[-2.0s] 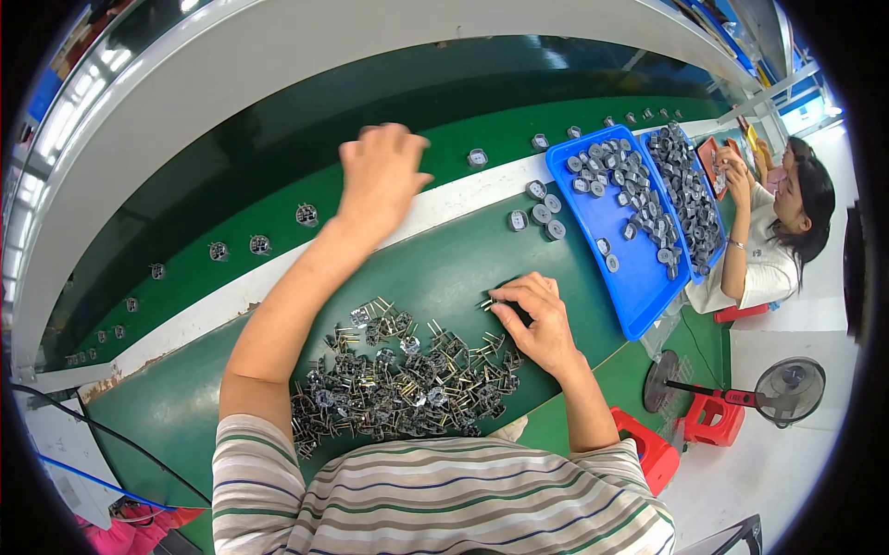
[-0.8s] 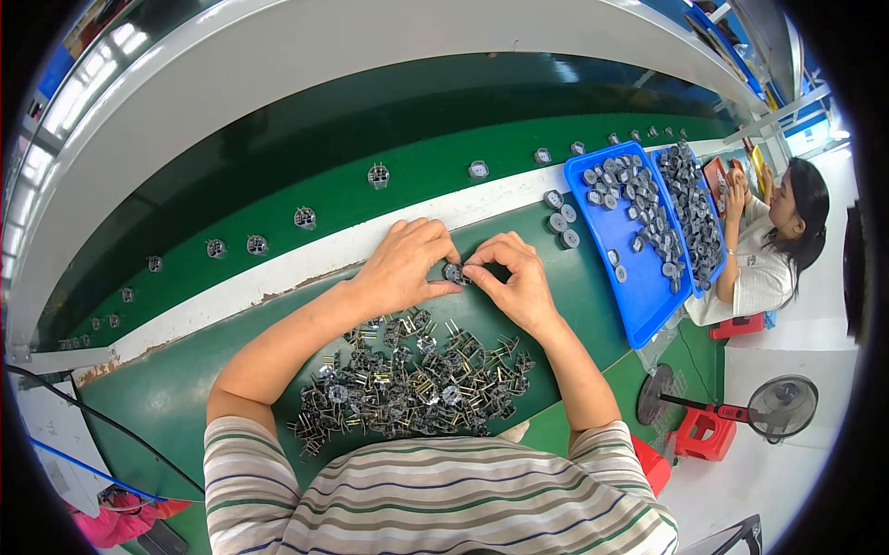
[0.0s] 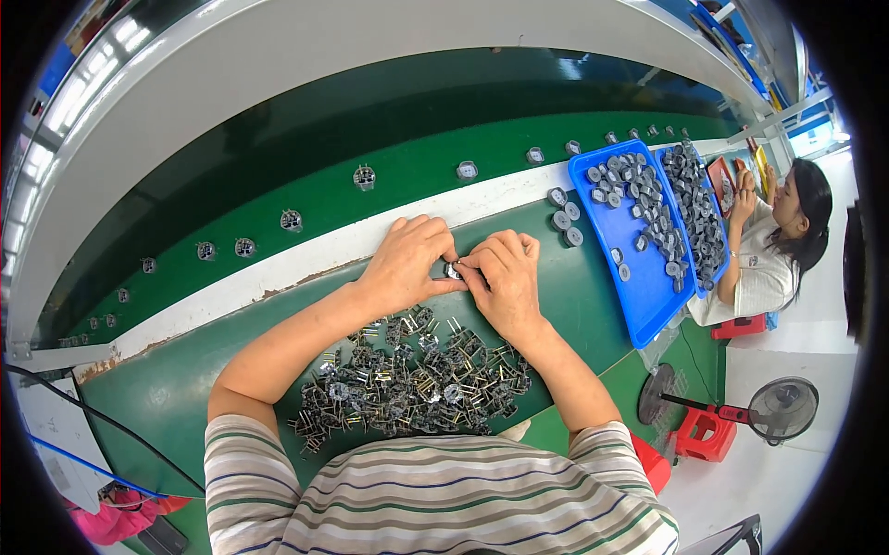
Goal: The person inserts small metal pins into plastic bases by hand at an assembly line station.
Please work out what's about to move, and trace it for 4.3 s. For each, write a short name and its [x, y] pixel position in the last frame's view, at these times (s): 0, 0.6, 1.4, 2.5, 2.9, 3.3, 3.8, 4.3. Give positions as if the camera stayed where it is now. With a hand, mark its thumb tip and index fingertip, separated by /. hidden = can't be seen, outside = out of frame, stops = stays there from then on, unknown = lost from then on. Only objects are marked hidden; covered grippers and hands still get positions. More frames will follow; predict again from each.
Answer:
gray round plastic base: [451, 271] [400, 173] [334, 197] stops
gray round plastic base: [467, 171] [467, 171] [470, 258] [457, 257] [404, 173] [388, 181] stops
gray round plastic base: [535, 155] [535, 155] [535, 155] [535, 155] [535, 155] [486, 168] [477, 264] [462, 262]
metal pin insert: [454, 271] [401, 170] [334, 194] stops
metal pin insert: hidden [457, 336] [506, 262] [460, 255] [405, 171] [388, 178] stops
metal pin insert: hidden hidden [471, 302] [471, 302] [478, 295] [498, 288] [494, 291] [464, 262]
left hand: [458, 289]/[445, 263] [400, 187]/[391, 159] [457, 270]/[459, 253] [459, 273]/[456, 250] [403, 186]/[399, 168] [480, 181]/[480, 159] [464, 276]/[473, 249] [461, 281]/[459, 253]
right hand: [462, 269]/[469, 263] [463, 342]/[467, 333] [503, 272]/[512, 267] [468, 256]/[476, 248] [480, 299]/[490, 293] [507, 285]/[506, 275] [491, 289]/[494, 281] [472, 261]/[480, 255]

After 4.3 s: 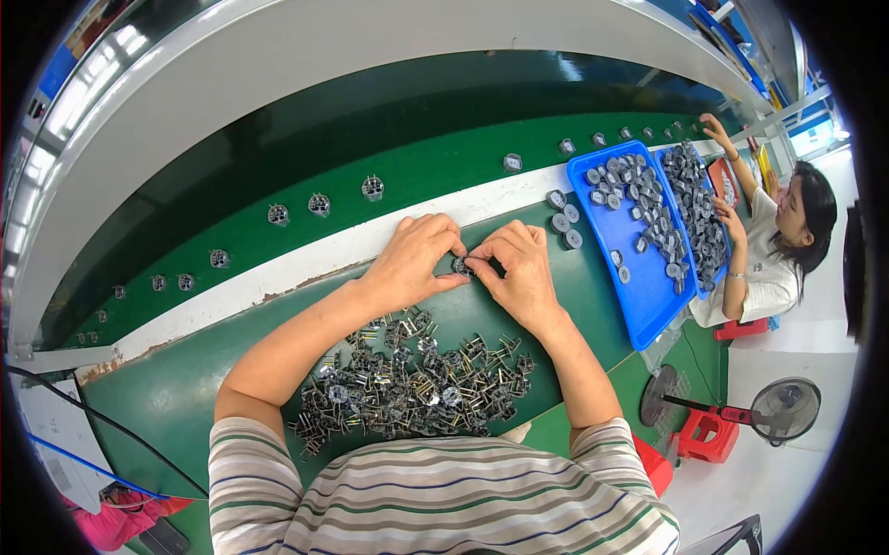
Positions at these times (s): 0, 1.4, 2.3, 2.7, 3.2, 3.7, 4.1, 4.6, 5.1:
gray round plastic base: [460, 265] [348, 190] stops
gray round plastic base: [511, 162] [498, 172] [466, 255] [467, 252] [430, 217] [392, 183] stops
gray round plastic base: [560, 222] [560, 222] [560, 222] [560, 222] [475, 250] [452, 264] [437, 258] [433, 257] [433, 251]
gray round plastic base: [556, 200] [556, 200] [556, 200] [556, 200] [516, 229] [475, 259] [455, 246] [456, 255] [460, 253]
metal pin insert: [463, 265] [384, 174] [384, 174] [384, 174] hidden hidden hidden hidden hidden
metal pin insert: hidden [498, 265] [469, 255] [466, 251] [431, 216] [392, 180] stops
left hand: [461, 283]/[459, 256] [481, 179]/[489, 158] [459, 272]/[462, 244] [459, 264]/[458, 239] [431, 198]/[431, 166] [450, 284]/[476, 261] [442, 276]/[455, 241] [441, 273]/[451, 234] [445, 265]/[448, 222]
right hand: [472, 263]/[480, 257] [488, 272]/[495, 268] [473, 252]/[479, 246] [493, 245]/[498, 226] [492, 285]/[490, 243] [506, 359]/[501, 331] [492, 302]/[492, 296] [467, 265]/[464, 243] [460, 268]/[458, 245]

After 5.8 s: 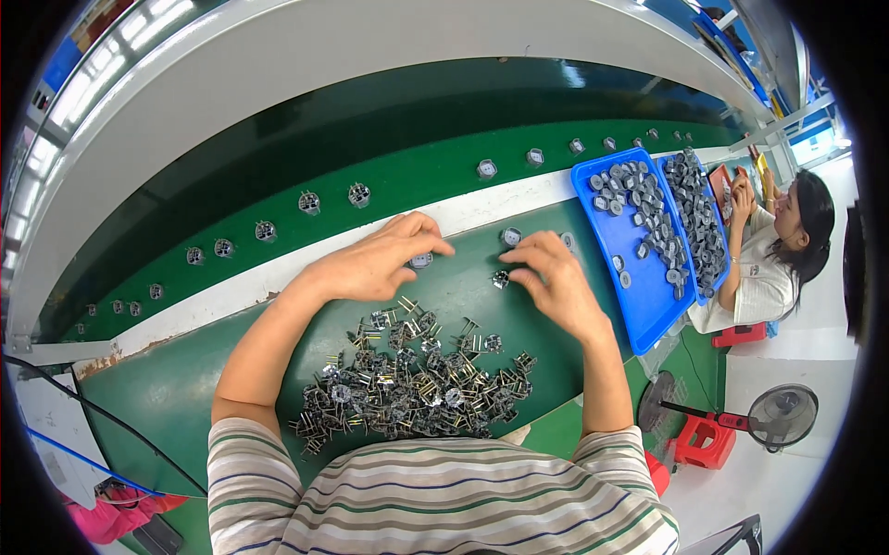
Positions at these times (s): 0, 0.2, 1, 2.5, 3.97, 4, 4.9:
gray round plastic base: [421, 259] [436, 261] [438, 263] [294, 218] stops
gray round plastic base: [511, 237] [511, 237] hidden [481, 252] [437, 265] [437, 262] [374, 229]
gray round plastic base: [486, 169] [486, 169] [486, 169] [486, 169] [486, 169] [486, 169] [406, 196]
metal pin insert: [499, 279] [489, 282] [440, 263] [329, 204] [329, 204] [329, 204] hidden
metal pin insert: hidden hidden hidden [515, 304] [438, 263] [442, 260] [371, 224]
left hand: [425, 286]/[446, 249] [432, 289]/[448, 258] [440, 281]/[436, 254] [475, 267]/[477, 242] [439, 281]/[438, 256] [435, 276]/[435, 252] [403, 209]/[400, 190]
right hand: [517, 267]/[514, 254] [496, 279]/[501, 272] [450, 261]/[455, 251] [500, 313]/[497, 296] [458, 262]/[463, 257] [461, 267]/[465, 259] [499, 323]/[500, 311]

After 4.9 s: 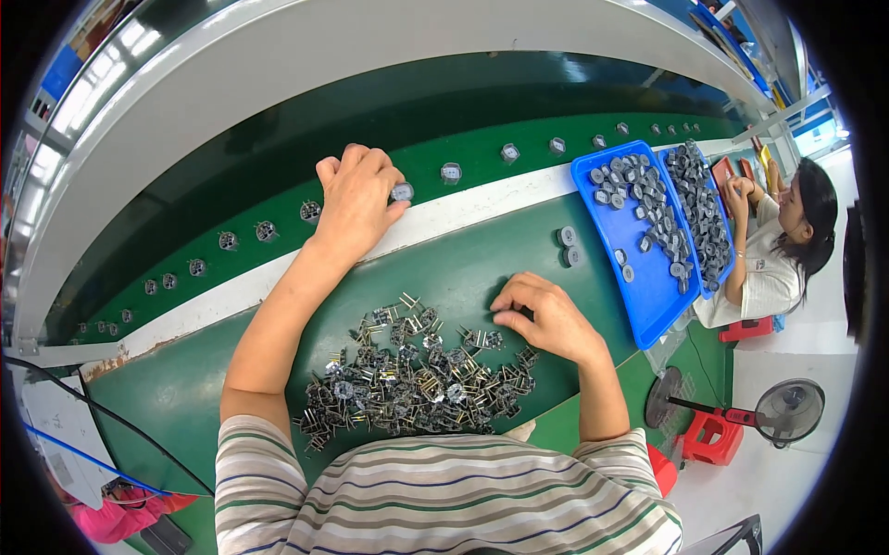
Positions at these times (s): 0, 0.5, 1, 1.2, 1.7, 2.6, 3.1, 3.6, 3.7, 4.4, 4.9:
gray round plastic base: [360, 223] [324, 206] stops
gray round plastic base: [401, 193] [454, 263] [451, 263] [448, 264] [405, 215] [329, 198] stops
gray round plastic base: [450, 173] [450, 173] [450, 173] [450, 173] [450, 173] [454, 258] [452, 271] [445, 270] [446, 271] [369, 231] [317, 203]
gray round plastic base: [508, 153] [508, 153] [508, 153] [508, 153] [508, 153] [508, 153] [508, 153] [508, 153] [508, 153] [508, 153] [463, 268]
metal pin insert: [364, 221] [324, 203] [324, 203] [324, 203] [324, 203] hidden hidden hidden hidden hidden hidden
metal pin insert: hidden [493, 272] [466, 266] [449, 261] [404, 214] [329, 196] [329, 196] [329, 196] [329, 196] hidden hidden
metal pin insert: hidden hidden hidden hidden hidden [488, 282] [476, 296] [454, 270] [452, 270] [391, 221] [350, 188]
left hand: [403, 207]/[399, 188] [451, 282]/[452, 256] [452, 282]/[450, 258] [452, 283]/[448, 257] [409, 231]/[406, 211] [451, 269]/[451, 246] [452, 286]/[452, 260] [454, 284]/[449, 261] [453, 284]/[449, 261] [413, 189]/[403, 159] [459, 280]/[457, 258]
right hand: [501, 319]/[502, 307] [508, 279]/[507, 272] [477, 264]/[482, 259] [463, 262]/[469, 255] [474, 311]/[469, 297] [500, 292]/[504, 283] [485, 295]/[486, 287] [461, 267]/[468, 260] [461, 268]/[467, 260] [492, 327]/[497, 319] [494, 292]/[500, 280]

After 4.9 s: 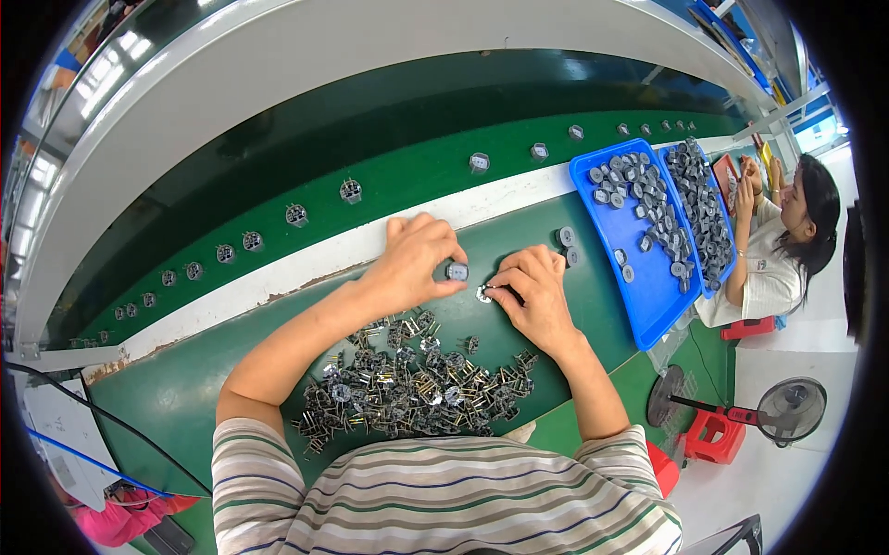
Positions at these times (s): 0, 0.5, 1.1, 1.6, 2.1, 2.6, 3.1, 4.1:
gray round plastic base: [456, 272] [446, 277] [379, 178] [273, 220] stops
gray round plastic base: [572, 257] [572, 257] [525, 264] [475, 271] [469, 266] [461, 274] [448, 276] [358, 191]
gray round plastic base: [567, 237] [567, 237] [561, 241] [455, 268] [446, 261] [441, 270] [432, 274] [405, 279]
metal pin insert: [485, 293] [449, 275] [380, 176] [359, 184] [359, 184] [359, 184] [359, 184] hidden
metal pin insert: hidden hidden hidden hidden [499, 283] [483, 292] [440, 276] [357, 191]
left hand: [456, 281]/[454, 259] [458, 295]/[456, 266] [389, 191]/[379, 170] [455, 290]/[460, 265] [453, 282]/[452, 254] [456, 291]/[458, 265] [454, 292]/[450, 269] [366, 198]/[357, 179]
right hand: [492, 293]/[497, 281] [469, 272]/[474, 265] [552, 251]/[561, 226] [473, 283]/[474, 267] [497, 303]/[502, 297] [497, 293]/[500, 281] [461, 272]/[465, 263] [460, 343]/[462, 329]

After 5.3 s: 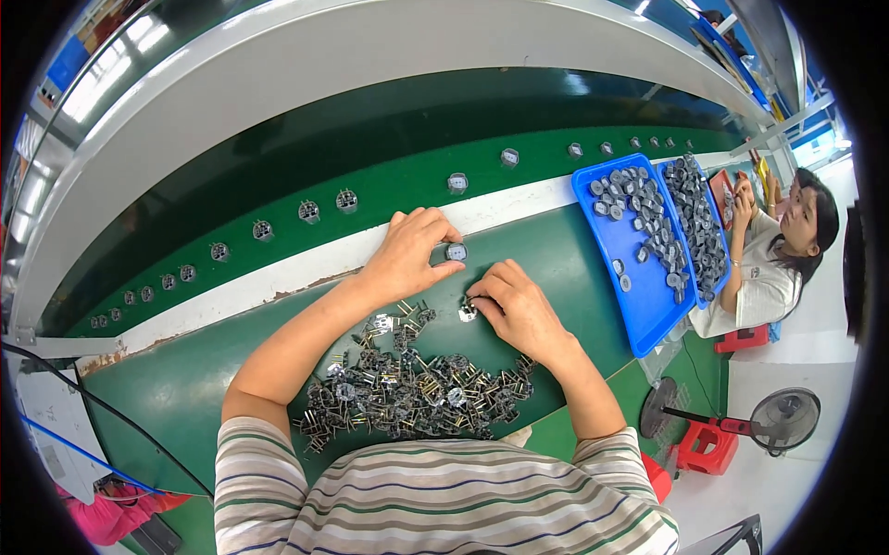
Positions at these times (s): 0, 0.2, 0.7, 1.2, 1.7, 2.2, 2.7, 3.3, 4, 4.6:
gray round plastic base: [456, 251] [452, 251] [451, 254] [454, 255] [449, 255] [401, 208] [372, 205] [340, 202] stops
gray round plastic base: [457, 183] [457, 183] [457, 183] [457, 183] [457, 183] [457, 183] [405, 196] [448, 265] [435, 229] [380, 189]
metal pin insert: [468, 308] [469, 296] [461, 290] [470, 274] [450, 253] [401, 206] [373, 203] [340, 199] stops
metal pin insert: hidden hidden hidden [455, 323] [455, 323] [455, 323] [467, 288] [453, 265] [436, 229] [380, 187]
left hand: [456, 268]/[456, 242] [453, 267]/[454, 245] [454, 267]/[454, 247] [455, 268]/[454, 246] [453, 271]/[450, 247] [405, 222]/[398, 203] [408, 209]/[404, 190] [449, 283]/[449, 257] [436, 247]/[432, 227] [433, 303]/[432, 270]
right hand: [481, 300]/[478, 293] [481, 295]/[479, 287] [475, 294]/[476, 290] [484, 271]/[487, 262] [465, 252]/[468, 244] [461, 318]/[461, 289] [473, 301]/[477, 294] [459, 262]/[467, 254] [438, 301]/[440, 281] [443, 306]/[442, 290]

